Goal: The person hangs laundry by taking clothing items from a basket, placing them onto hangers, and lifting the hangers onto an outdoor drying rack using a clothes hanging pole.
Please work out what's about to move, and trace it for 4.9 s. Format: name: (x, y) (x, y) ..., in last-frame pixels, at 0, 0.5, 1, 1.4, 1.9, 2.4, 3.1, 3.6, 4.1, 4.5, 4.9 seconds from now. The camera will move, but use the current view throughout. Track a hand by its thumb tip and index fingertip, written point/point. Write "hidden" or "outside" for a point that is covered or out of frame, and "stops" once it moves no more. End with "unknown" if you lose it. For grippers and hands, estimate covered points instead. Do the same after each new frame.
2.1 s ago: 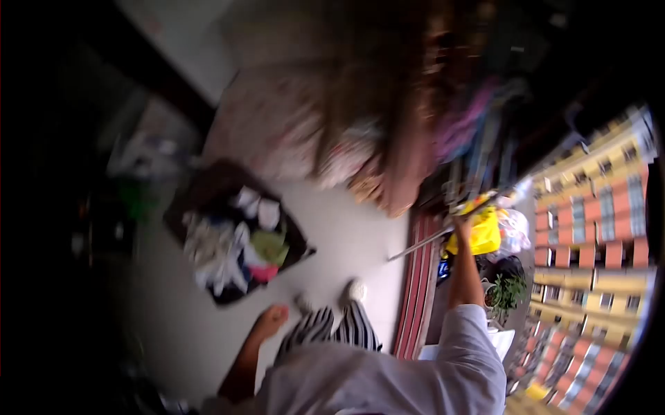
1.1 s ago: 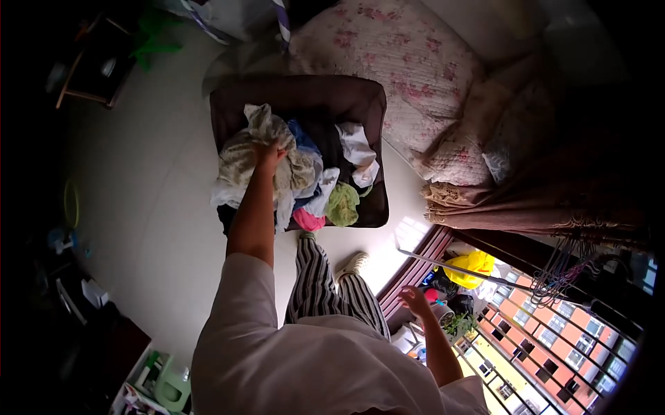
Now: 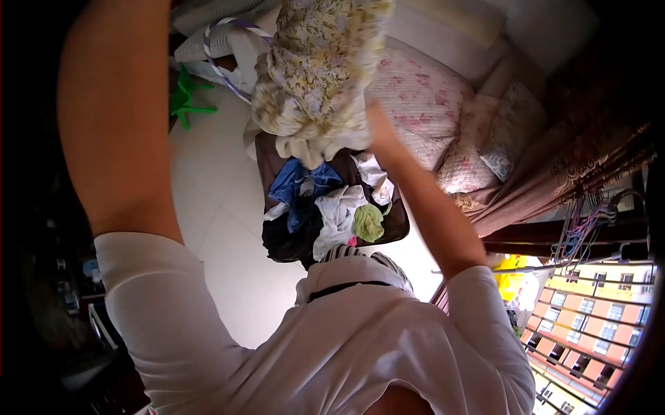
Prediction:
yellow floral dress: hidden (474, 256) (497, 371) (503, 391) (549, 408) (570, 336) (571, 313) (541, 281) (555, 255) (551, 253) (543, 279)
white garment: (338, 213) (340, 201) (344, 180) (507, 271) stops

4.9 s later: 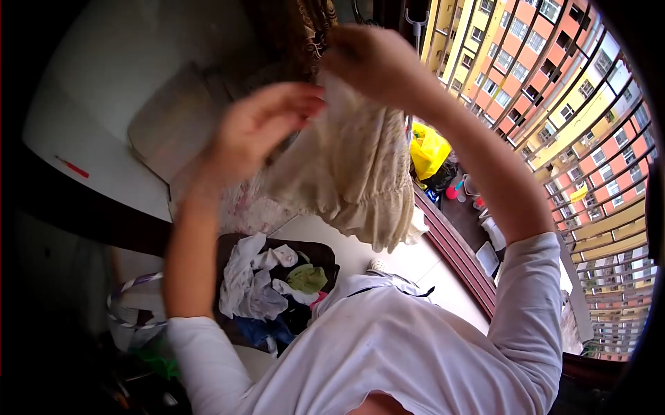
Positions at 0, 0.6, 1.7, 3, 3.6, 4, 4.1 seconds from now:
yellow floral dress: (353, 171) (318, 156) (388, 154) (319, 175) (338, 166) (358, 160) (361, 158)
left hand: (295, 125)/(311, 96) (299, 96)/(319, 83) (307, 136)/(341, 127) (244, 216)/(252, 169) (248, 176)/(245, 167) (235, 125)/(232, 122) (235, 120)/(234, 119)
right hand: (326, 61)/(336, 56) (363, 119)/(377, 81) (505, 62)/(505, 54) (446, 25)/(441, 16) (457, 12)/(455, 1) (499, 27)/(498, 15) (503, 33)/(503, 22)

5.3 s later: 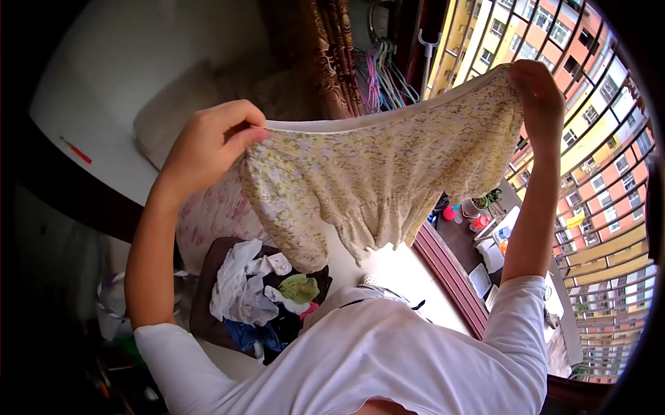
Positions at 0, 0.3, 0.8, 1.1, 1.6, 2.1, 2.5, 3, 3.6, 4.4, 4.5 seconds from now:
yellow floral dress: (379, 171) (383, 153) (348, 163) (373, 189) (369, 212) (375, 190) (347, 200) (339, 176) (345, 183) (322, 221) (321, 222)
left hand: (262, 139)/(258, 134) (244, 94)/(243, 82) (228, 113)/(234, 102) (254, 192)/(259, 190) (294, 223)/(295, 220) (299, 227)/(297, 225) (272, 205)/(274, 200) (308, 168)/(307, 164) (312, 184)/(309, 178) (287, 224)/(284, 214) (284, 226)/(280, 218)
right hand: (512, 73)/(512, 66) (524, 77)/(522, 67) (459, 78)/(456, 68) (433, 120)/(428, 112) (389, 121)/(388, 118) (373, 132)/(371, 129) (385, 162)/(381, 163) (362, 67)/(368, 64) (359, 68)/(359, 70) (357, 72)/(358, 73) (352, 67)/(353, 69)

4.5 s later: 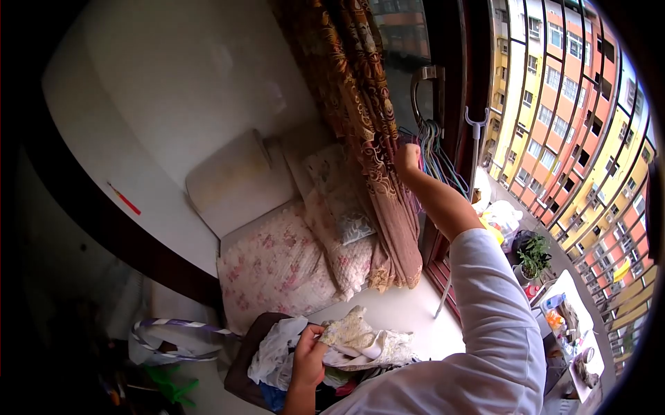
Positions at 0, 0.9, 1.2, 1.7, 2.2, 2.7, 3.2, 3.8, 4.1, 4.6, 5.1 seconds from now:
yellow floral dress: (364, 340) (354, 334) (361, 316) (360, 307) (365, 309) (410, 338) (399, 342) (413, 309) (413, 313) (380, 325) (454, 283)
pink clothes hanger: (414, 166) (432, 250) (427, 224) (395, 255) (379, 267) (392, 264) (404, 282) (372, 250) (355, 266) (349, 257) (384, 260)
left hand: (329, 340)/(326, 332) (324, 299)/(325, 291) (341, 243)/(342, 252) (354, 199)/(365, 212) (284, 182)/(280, 186) (351, 226)/(339, 220) (372, 257)/(387, 229) (337, 241)/(351, 234) (319, 252)/(332, 246) (316, 253)/(328, 247) (373, 245)/(371, 248)
right hand: (409, 160)/(410, 162) (444, 234)/(456, 217) (504, 259)/(490, 253) (464, 237)/(447, 244) (439, 291)/(431, 292) (396, 256)/(405, 254) (405, 255)/(410, 256) (534, 262)/(534, 254) (564, 233)/(559, 224) (463, 289)/(461, 254) (477, 181)/(472, 182)

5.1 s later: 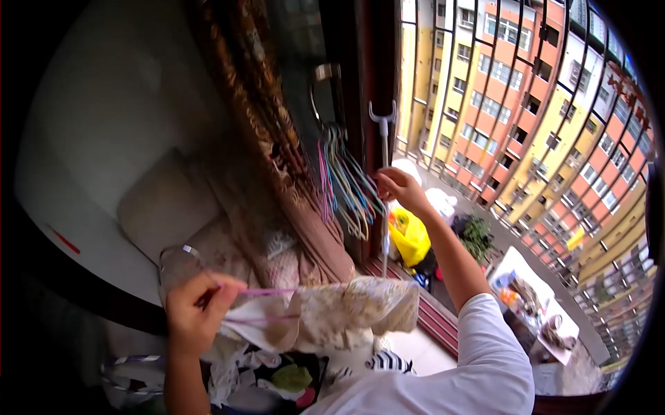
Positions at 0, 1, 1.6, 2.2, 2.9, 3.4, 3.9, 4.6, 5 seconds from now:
yellow floral dress: (332, 316) (353, 269) (394, 291) (430, 288) (498, 292) (598, 364) hidden hidden hidden
pink clothes hanger: (249, 301) (356, 252) (377, 248) (393, 193) hidden hidden hidden hidden hidden
metal clothes hanging pole: (386, 202) (496, 303) (458, 369) (412, 345) (339, 398) outside outside hidden hidden
left hand: (233, 287)/(236, 289) (358, 191)/(358, 160) (395, 174)/(415, 168) (319, 161)/(359, 165) (344, 352)/(341, 337) unknown
right hand: (379, 184)/(376, 185) (472, 305)/(471, 304) (447, 369)/(448, 367) (416, 343)/(420, 342) (398, 372)/(401, 371) unknown

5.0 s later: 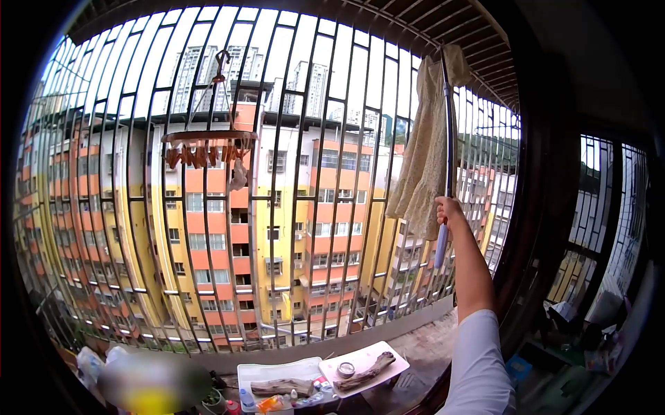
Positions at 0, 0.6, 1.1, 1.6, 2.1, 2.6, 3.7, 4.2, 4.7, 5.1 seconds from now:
yellow floral dress: (434, 140) (448, 157) (448, 157) hidden hidden hidden hidden hidden hidden hidden
metal clothes hanging pole: (430, 190) (415, 214) (256, 310) (98, 384) hidden hidden (102, 411) stops

